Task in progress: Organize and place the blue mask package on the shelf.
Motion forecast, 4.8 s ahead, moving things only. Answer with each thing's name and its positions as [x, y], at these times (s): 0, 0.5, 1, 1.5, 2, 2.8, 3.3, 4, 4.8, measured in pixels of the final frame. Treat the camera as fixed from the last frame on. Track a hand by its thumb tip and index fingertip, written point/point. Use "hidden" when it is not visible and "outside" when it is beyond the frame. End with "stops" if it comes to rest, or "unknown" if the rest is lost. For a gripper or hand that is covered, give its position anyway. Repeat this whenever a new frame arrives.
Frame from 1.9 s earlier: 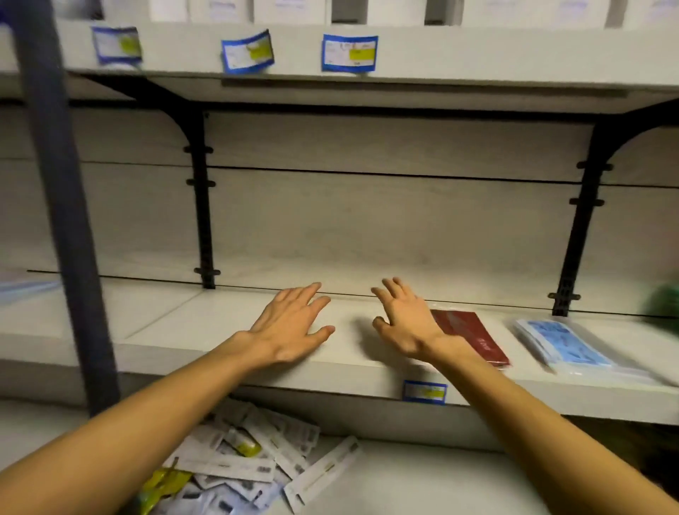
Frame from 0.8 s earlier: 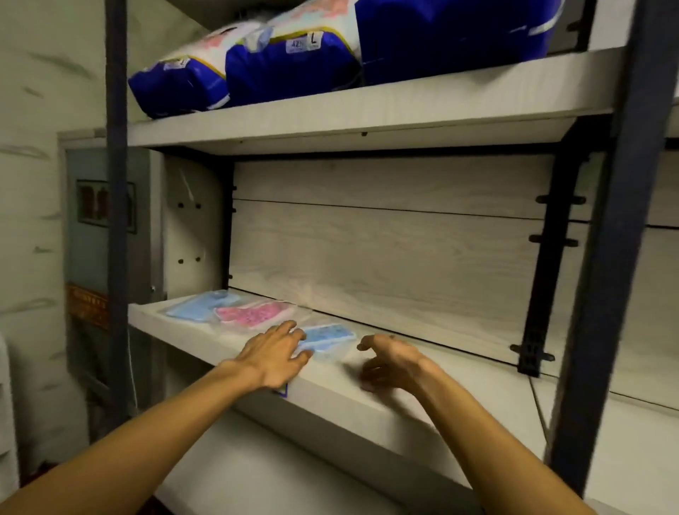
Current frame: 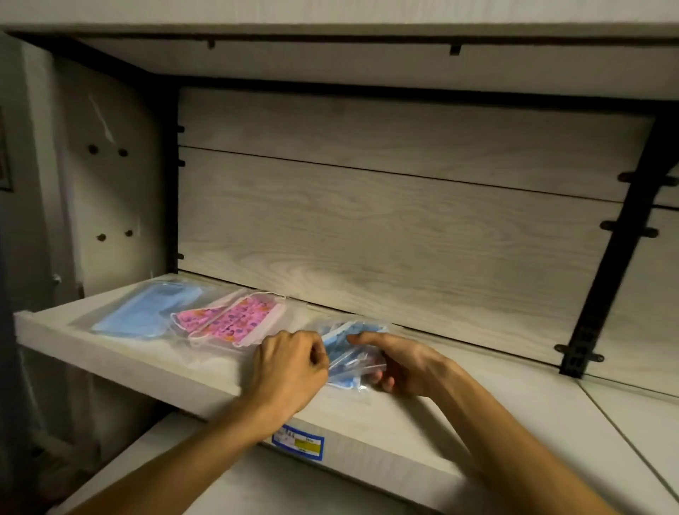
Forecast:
blue patterned mask packages: [348, 351] [359, 334] [614, 432] outside outside outside outside outside outside
left hand: [323, 349]/[321, 350] [316, 333]/[306, 300] [566, 460]/[544, 416] outside outside outside outside outside outside
right hand: [346, 344]/[348, 357] [363, 358]/[359, 348] [650, 500]/[639, 445] unknown

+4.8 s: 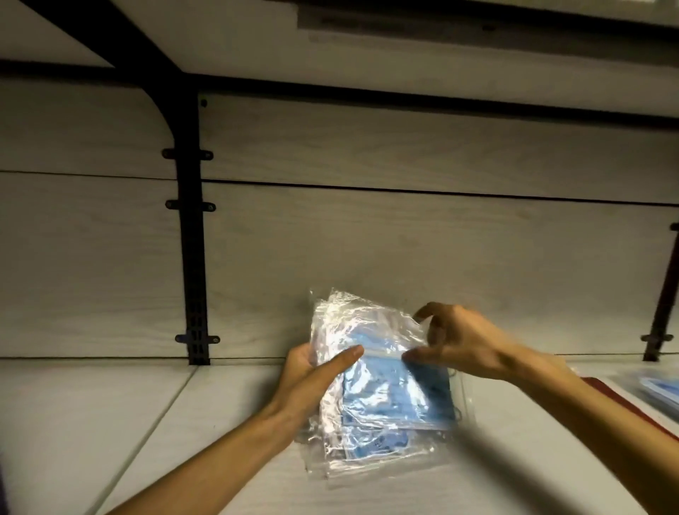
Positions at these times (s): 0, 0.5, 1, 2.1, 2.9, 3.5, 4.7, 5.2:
blue patterned mask packages: [380, 388] [378, 363] [383, 369] [398, 363] [455, 365] [443, 394] [499, 353] [507, 422]
left hand: [362, 351]/[355, 350] [352, 354]/[323, 335] [338, 346]/[334, 349] [390, 366]/[381, 343] [400, 371]/[393, 335] [422, 373]/[379, 345] [468, 305]/[478, 266] [449, 432]/[453, 427]
right hand: [402, 354]/[412, 318] [431, 336]/[435, 357] [438, 362]/[430, 366] [413, 396]/[424, 364] [497, 385]/[506, 372] [486, 377]/[497, 368] [521, 350]/[521, 346] [518, 402]/[520, 411]

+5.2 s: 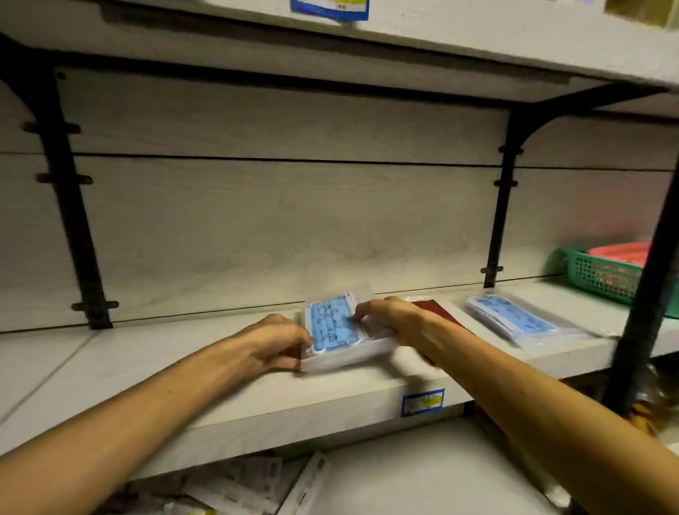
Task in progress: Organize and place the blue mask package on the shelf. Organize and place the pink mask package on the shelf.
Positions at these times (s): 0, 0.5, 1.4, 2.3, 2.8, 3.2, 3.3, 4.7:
blue patterned mask packages: [339, 328] [342, 346] [349, 344] [349, 344] [349, 344] [342, 351] [336, 349] hidden
dark red mask package: [437, 322] [437, 322] [447, 331] [449, 332] [450, 332] [450, 332] [450, 332] hidden
left hand: [308, 346]/[313, 342] [305, 358]/[313, 357] [401, 318]/[396, 327] [417, 317]/[404, 318] [401, 315]/[393, 301] [315, 347]/[302, 352] [315, 345]/[299, 349] outside
right hand: [355, 316]/[360, 324] [363, 340]/[371, 336] [443, 308]/[457, 322] [439, 310]/[443, 317] [415, 307]/[416, 297] [353, 347]/[368, 340] [348, 348]/[363, 337] outside

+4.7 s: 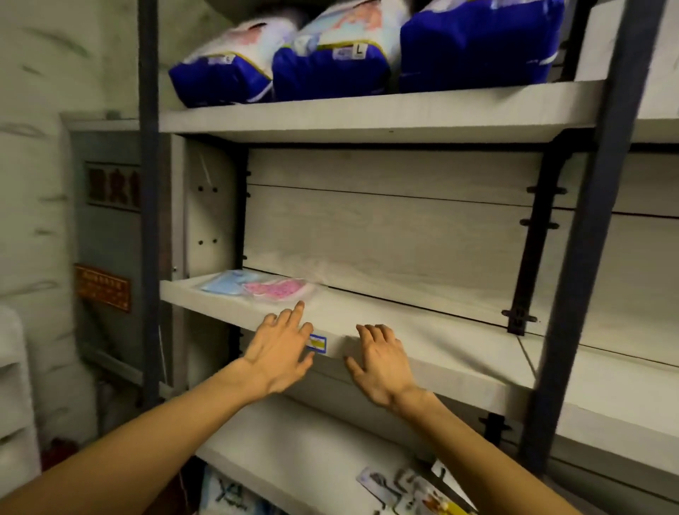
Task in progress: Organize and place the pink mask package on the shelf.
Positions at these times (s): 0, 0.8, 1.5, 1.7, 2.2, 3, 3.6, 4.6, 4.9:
pink patterned mask packages: [276, 289] [270, 274] [289, 264] [308, 265] [349, 276] [351, 278] [362, 282] stops
left hand: [313, 351]/[307, 323] [267, 288]/[262, 292] [270, 268]/[270, 253] [304, 262]/[302, 266] [354, 277]/[356, 280] [349, 290]/[349, 279] [334, 285]/[333, 275] [341, 270]/[351, 278] [337, 281]/[345, 267]
right hand: [345, 354]/[357, 323] [292, 276]/[290, 292] [316, 280]/[316, 288] [336, 282]/[336, 287] [370, 288]/[384, 294] [383, 287]/[382, 293] [410, 289]/[406, 289] [410, 287]/[410, 289] [392, 290]/[390, 293]

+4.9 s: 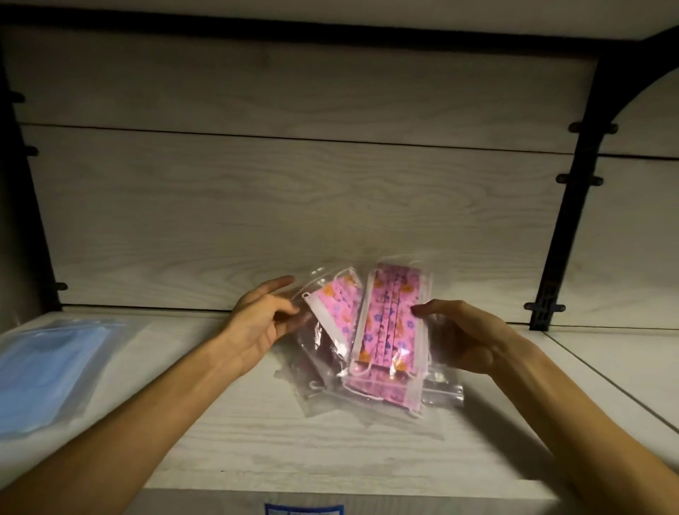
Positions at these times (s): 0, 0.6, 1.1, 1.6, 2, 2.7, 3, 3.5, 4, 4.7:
pink patterned mask packages: [371, 334] [372, 340] [368, 318] [354, 346] [357, 321] [298, 327] [293, 325] [314, 338] [337, 333] [347, 322]
left hand: [296, 316]/[301, 283] [311, 296]/[312, 290] [292, 254]/[345, 300] [312, 280]/[347, 332] [339, 307]/[352, 318] [280, 319]/[280, 320] [272, 315]/[272, 317] [272, 328]/[275, 325] [279, 328]/[278, 327] [314, 298]/[322, 312]
right hand: [410, 318]/[404, 323] [412, 326]/[414, 332] [413, 298]/[414, 292] [394, 303]/[397, 302] [390, 310]/[404, 269] [370, 353]/[391, 337] [424, 342]/[414, 337] [416, 349]/[407, 345] [460, 310]/[459, 320] [418, 312]/[415, 295]

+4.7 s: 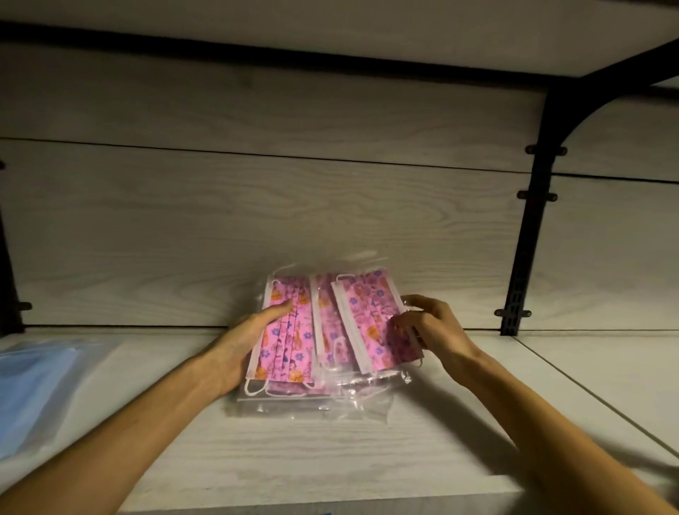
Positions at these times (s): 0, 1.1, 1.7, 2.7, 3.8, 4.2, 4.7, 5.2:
pink patterned mask packages: [329, 333] [306, 360] [289, 323] [317, 343] [332, 336] [338, 344] [334, 338] [334, 313]
left hand: [297, 310]/[304, 324] [299, 347]/[300, 349] [258, 312]/[276, 321] [307, 329]/[304, 332] [271, 312]/[284, 327] [294, 313]/[313, 338] [316, 323]/[319, 319] [337, 325]/[308, 299]
right hand: [397, 322]/[394, 305] [313, 319]/[325, 278] [380, 369]/[387, 368] [350, 334]/[368, 343] [430, 307]/[415, 279] [400, 311]/[396, 286] [376, 304]/[398, 278] [351, 357]/[363, 317]

